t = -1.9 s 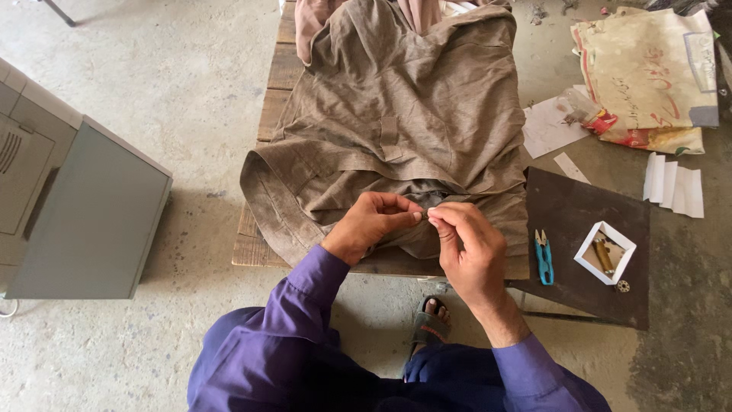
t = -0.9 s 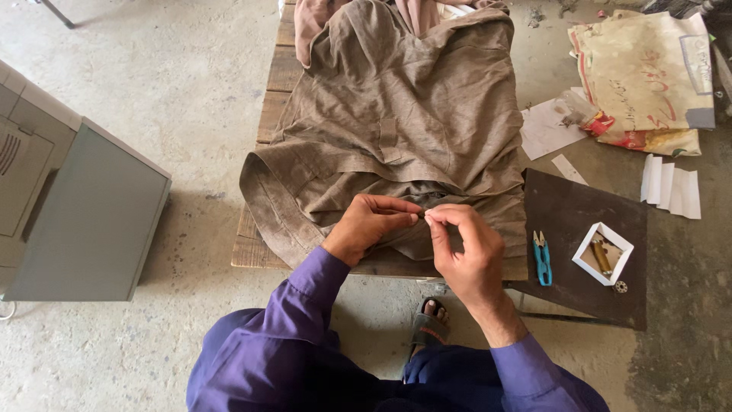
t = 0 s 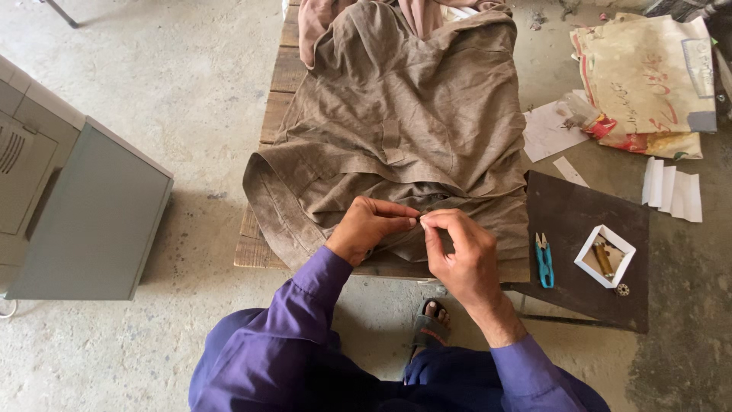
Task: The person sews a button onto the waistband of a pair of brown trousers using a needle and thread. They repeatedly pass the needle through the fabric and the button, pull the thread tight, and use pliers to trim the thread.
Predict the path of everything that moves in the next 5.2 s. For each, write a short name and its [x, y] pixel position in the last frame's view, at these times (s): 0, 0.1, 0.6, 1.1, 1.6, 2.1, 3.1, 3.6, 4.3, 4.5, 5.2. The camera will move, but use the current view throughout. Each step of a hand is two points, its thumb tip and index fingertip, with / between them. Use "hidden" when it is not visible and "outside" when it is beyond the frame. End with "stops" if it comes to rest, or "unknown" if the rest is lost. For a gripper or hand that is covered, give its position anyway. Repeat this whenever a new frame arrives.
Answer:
sewing needle with thread: [421, 219] [421, 218] [418, 217] [418, 218] [419, 220] [419, 218] [417, 217] [422, 219] [432, 199] [425, 198] [434, 206]
left hand: [410, 224]/[416, 215] [410, 223]/[416, 215] [410, 223]/[416, 214] [411, 222]/[416, 214] [410, 219]/[414, 212] [411, 221]/[415, 213] [410, 220]/[415, 212] [417, 224]/[417, 216] [420, 228]/[430, 218] [423, 231]/[431, 221] [420, 235]/[430, 230]
right hand: [426, 224]/[429, 221] [425, 224]/[430, 221] [422, 222]/[427, 219] [421, 221]/[425, 216] [423, 225]/[429, 218] [420, 222]/[425, 218] [420, 217]/[424, 217] [422, 220]/[423, 219] [441, 193]/[431, 191] [434, 199]/[423, 197] [430, 204]/[438, 207]

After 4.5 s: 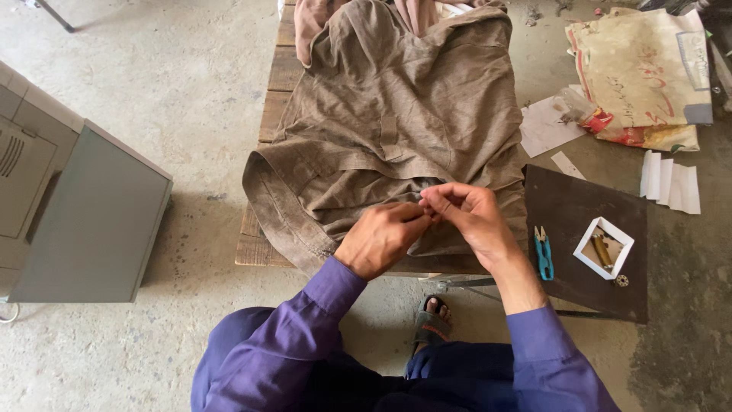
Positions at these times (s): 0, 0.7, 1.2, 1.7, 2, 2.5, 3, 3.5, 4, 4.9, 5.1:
sewing needle with thread: [424, 197] [434, 204] [469, 185] [506, 165] [519, 165] [540, 163] [445, 182] [452, 194] [444, 201] [436, 197] [435, 195]
left hand: [422, 230]/[431, 220] [419, 234]/[430, 228] [415, 243]/[439, 236] [417, 238]/[438, 237] [421, 239]/[427, 236] [424, 237]/[432, 229] [425, 232]/[433, 223] [419, 228]/[425, 221] [422, 228]/[427, 219] stops
right hand: [433, 197]/[422, 196] [430, 202]/[437, 205] [482, 174]/[480, 181] [516, 162]/[508, 169] [493, 220]/[490, 228] [544, 159]/[544, 160] [451, 193]/[448, 185] [458, 189]/[463, 186] [459, 192]/[450, 193] [450, 190]/[441, 189] [453, 191]/[442, 191]

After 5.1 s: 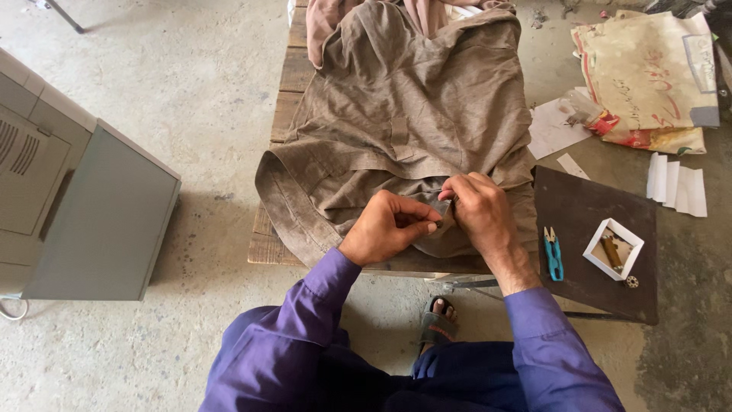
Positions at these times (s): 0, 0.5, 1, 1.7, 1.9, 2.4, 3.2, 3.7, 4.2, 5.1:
blue thread snips: [554, 254] [554, 254] [554, 254] [554, 254] [554, 254] [554, 254] [554, 254] [554, 254] [554, 254] [511, 212]
sewing needle with thread: [441, 196] [440, 196] [444, 193] [550, 158] [532, 167] [577, 160] [661, 146] [490, 180] hidden hidden
small white box of sewing supplies: [613, 250] [613, 250] [613, 250] [613, 250] [613, 250] [613, 250] [613, 250] [613, 250] [637, 250] [610, 243]
left hand: [434, 228]/[439, 220] [431, 229]/[438, 221] [433, 229]/[430, 219] [431, 239]/[435, 231] [420, 225]/[422, 221] [417, 224]/[409, 234] [422, 212]/[416, 209] [424, 229]/[426, 210] [425, 225]/[425, 206] [419, 213]/[420, 200]
right hand: [459, 192]/[449, 191] [458, 192]/[447, 190] [449, 187]/[452, 185] [554, 150]/[552, 160] [536, 161]/[534, 169] [563, 152]/[568, 157] [677, 146]/[657, 150] [495, 176]/[491, 188] [553, 220]/[579, 220] [491, 208]/[483, 190]

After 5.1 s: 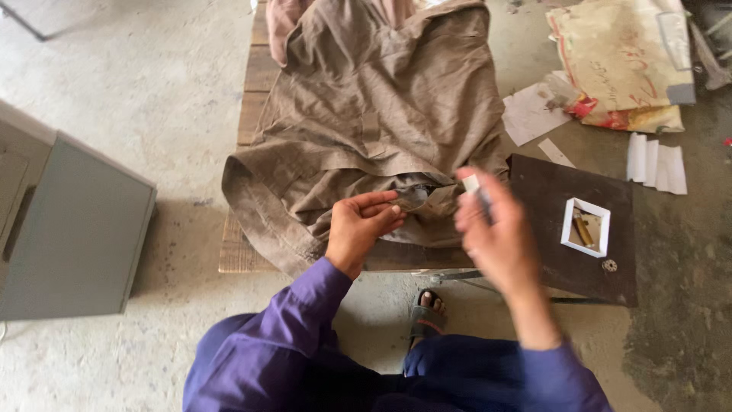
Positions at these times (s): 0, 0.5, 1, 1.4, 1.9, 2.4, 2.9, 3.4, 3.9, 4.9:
blue thread snips: [482, 201] [410, 224] [414, 220] [416, 218] [418, 217] [419, 216] [417, 215] [417, 216] [416, 216] [520, 200]
left hand: [394, 208]/[395, 194] [391, 203]/[390, 190] [396, 207]/[398, 193] [398, 207]/[398, 193] [402, 206]/[400, 191] [399, 208]/[398, 191] [400, 206]/[399, 190] [400, 206]/[401, 190] [401, 207]/[400, 190] [392, 215]/[390, 210]
right hand: [464, 199]/[456, 180] [397, 222]/[414, 208] [400, 218]/[416, 205] [403, 212]/[411, 207] [405, 209]/[414, 206] [406, 208]/[412, 205] [405, 209]/[411, 205] [404, 210]/[410, 206] [402, 210]/[410, 205] [504, 201]/[528, 193]

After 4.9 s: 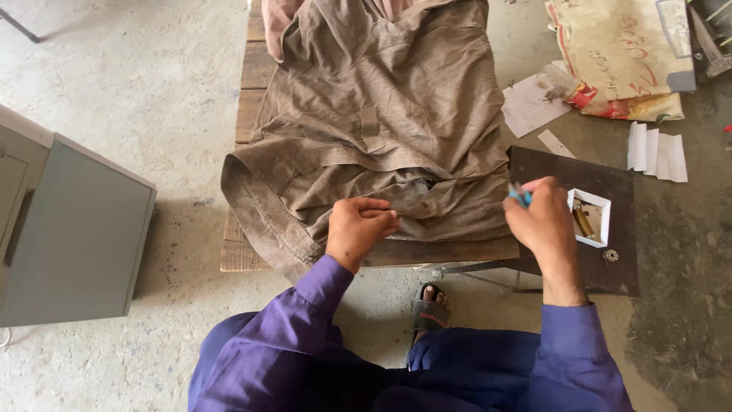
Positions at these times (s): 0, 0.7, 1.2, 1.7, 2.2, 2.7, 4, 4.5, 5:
blue thread snips: [522, 197] [481, 232] stops
sewing needle with thread: hidden hidden hidden [454, 200] [413, 206] [393, 221] [418, 200] [424, 202] [497, 169]
left hand: [393, 212]/[390, 207] [392, 217]/[389, 216] [388, 210]/[388, 213] [378, 195]/[377, 194] [401, 196]/[417, 198] [382, 185]/[388, 176] [411, 210]/[408, 182] [414, 210]/[418, 200] [410, 207]/[418, 212]
right hand: [505, 198]/[529, 190] [468, 200]/[472, 189] [450, 209]/[453, 202] [456, 198]/[457, 200] [417, 217]/[417, 217] [396, 231]/[398, 230] [427, 202]/[420, 188] [434, 202]/[431, 198] [505, 163]/[501, 161]

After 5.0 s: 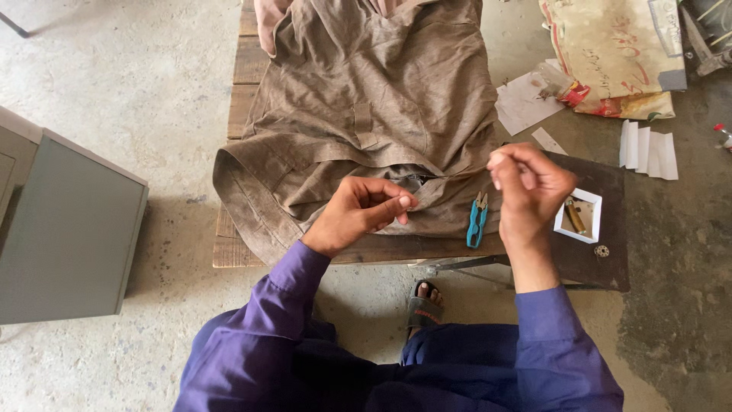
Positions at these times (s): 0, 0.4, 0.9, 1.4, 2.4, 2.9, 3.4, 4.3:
sewing needle with thread: [492, 162] [545, 144] [551, 148] [512, 163] [437, 192] [443, 182] [429, 188] [421, 186]
left hand: [405, 201]/[414, 206] [402, 201]/[407, 205] [353, 185]/[351, 186] [315, 176]/[310, 175] [425, 196]/[428, 196] [423, 193]/[426, 195] [422, 193]/[425, 197] [409, 183]/[420, 180]
right hand: [500, 156]/[496, 155] [560, 141]/[557, 143] [563, 142]/[560, 145] [519, 153]/[513, 152] [444, 192]/[442, 192] [456, 180]/[450, 179] [435, 194]/[432, 186] [425, 196]/[427, 189]

